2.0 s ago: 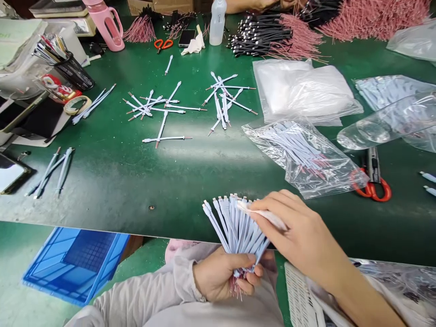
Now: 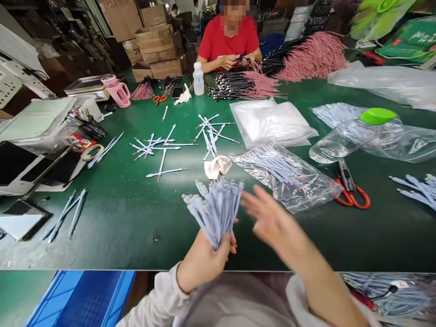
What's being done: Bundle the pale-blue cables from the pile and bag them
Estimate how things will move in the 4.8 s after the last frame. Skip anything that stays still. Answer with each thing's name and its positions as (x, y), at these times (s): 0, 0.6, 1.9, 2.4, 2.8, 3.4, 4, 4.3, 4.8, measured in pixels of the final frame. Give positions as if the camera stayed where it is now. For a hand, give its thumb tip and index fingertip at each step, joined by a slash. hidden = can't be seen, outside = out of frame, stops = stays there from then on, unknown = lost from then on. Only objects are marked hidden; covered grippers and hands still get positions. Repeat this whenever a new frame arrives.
fanned bundle of pale-blue cables: (217, 213) (239, 260) (245, 277) (243, 279) (245, 279) (249, 285) (256, 290) stops
left hand: (235, 235)/(243, 234) (256, 276)/(269, 292) (247, 291)/(257, 283) (254, 311)/(260, 291) (248, 299)/(254, 283) (249, 296)/(260, 290) (240, 280)/(266, 298) (242, 286)/(255, 280) (247, 312)/(268, 309)
right hand: (252, 213)/(253, 184) (232, 250)/(222, 244) (251, 275)/(251, 293) (251, 286)/(249, 303) (258, 287)/(242, 273) (250, 290)/(247, 302) (257, 289)/(252, 299) (261, 290)/(243, 280) (261, 294)/(259, 317)

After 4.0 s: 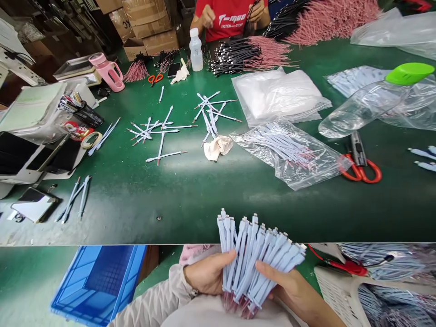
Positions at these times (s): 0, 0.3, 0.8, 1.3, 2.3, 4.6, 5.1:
clear plastic bag of cables: (292, 153) (292, 153) (292, 153) (292, 153) (292, 153) (310, 154) (312, 152)
left hand: (237, 252)/(263, 267) (240, 257)/(253, 252) (243, 278)/(264, 276) (239, 249)/(270, 279) (233, 238)/(267, 276) (375, 222)/(380, 174) (208, 158)/(216, 158)
right hand: (254, 260)/(249, 268) (258, 260)/(241, 252) (258, 264)/(255, 282) (263, 261)/(258, 275) (260, 261)/(254, 272) unknown

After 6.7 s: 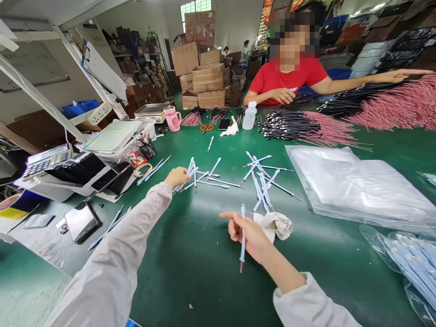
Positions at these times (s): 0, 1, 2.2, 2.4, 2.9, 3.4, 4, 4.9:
loose bunch of pale-blue cables: (191, 175) (232, 239) (234, 223) (255, 204) (258, 209) (321, 254) (288, 217) (303, 188)
left hand: (191, 178)/(189, 182) (222, 230)/(219, 237) (208, 151)/(205, 150) (215, 147)/(211, 146) (240, 202)/(235, 205) (224, 181)/(225, 182) (253, 191)/(255, 191) (267, 193)/(261, 194)
right hand: (233, 212)/(225, 218) (230, 213)/(230, 231) (224, 221)/(220, 232) (241, 204)/(231, 214) (252, 194)/(247, 196) (308, 231)/(302, 227) (291, 229)/(291, 224) (289, 186)/(290, 189)

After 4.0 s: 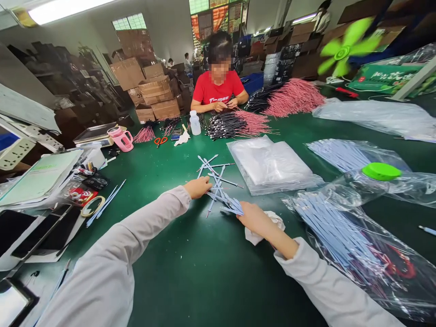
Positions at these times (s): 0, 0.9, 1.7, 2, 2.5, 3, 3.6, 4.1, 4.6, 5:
loose bunch of pale-blue cables: (233, 207) (237, 180) (234, 187) (222, 224) (228, 212) (216, 162) (227, 184) (231, 235) (238, 254) (249, 273)
left hand: (206, 192)/(209, 192) (216, 191)/(213, 193) (191, 188)/(185, 190) (190, 188)/(186, 186) (200, 167)/(196, 166) (212, 160)/(209, 158) (196, 167)/(199, 173) (227, 220)/(228, 219) (229, 238)/(232, 244) (229, 264)/(250, 251)
right hand: (238, 216)/(237, 212) (229, 180)/(231, 182) (235, 196)/(236, 195) (231, 231)/(228, 227) (222, 215)/(222, 215) (215, 167)/(218, 165) (216, 184)/(222, 190) (223, 232)/(227, 235) (231, 253)/(231, 250) (235, 247)/(234, 251)

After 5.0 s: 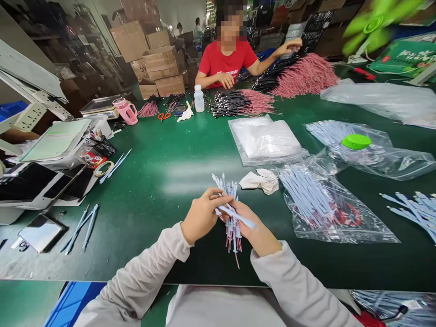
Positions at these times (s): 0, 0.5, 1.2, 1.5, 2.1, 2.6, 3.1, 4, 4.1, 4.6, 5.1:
white wiping cloth: (260, 181) (260, 181) (260, 181) (260, 181) (260, 181) (257, 182) (224, 174) (164, 136) (152, 143) (134, 204) (166, 153)
loose bunch of pale-blue cables: (230, 213) (234, 207) (231, 210) (235, 205) (226, 246) (178, 191) (135, 186) (122, 187) (121, 187) (101, 194) (95, 193)
left hand: (216, 208)/(233, 199) (225, 209)/(229, 223) (223, 212)/(218, 219) (215, 203)/(222, 207) (231, 248)/(248, 235) (189, 193)/(193, 189) (143, 178)/(144, 173) (124, 177)/(125, 176) (123, 177)/(125, 176) (105, 184)/(108, 183) (98, 183)/(100, 182)
right hand: (222, 196)/(222, 201) (223, 196)/(229, 209) (234, 197)/(217, 200) (228, 195)/(229, 205) (214, 247)/(219, 253) (258, 185)/(256, 177) (223, 180)/(219, 175) (165, 140)/(161, 135) (155, 147)/(150, 143) (146, 196)/(127, 204) (173, 158)/(167, 155)

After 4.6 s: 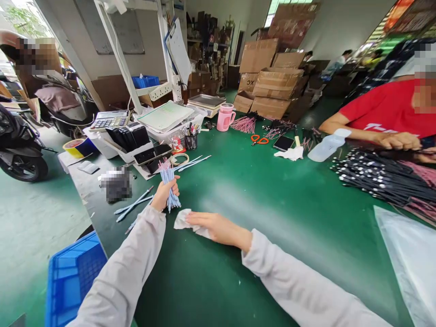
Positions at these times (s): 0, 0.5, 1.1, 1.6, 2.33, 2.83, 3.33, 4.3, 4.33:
white wiping cloth: (189, 222) (248, 182) outside (167, 323) outside outside stops
loose bunch of pale-blue cables: (169, 185) (167, 183) (139, 194) (200, 198) (227, 226) outside outside outside outside
left hand: (178, 179)/(179, 177) (175, 176)/(176, 174) (155, 187)/(159, 180) (226, 206)/(229, 194) (242, 245)/(246, 239) outside (307, 290)/(345, 306) outside outside
right hand: (206, 224)/(185, 220) (256, 197)/(248, 187) outside outside outside outside unknown

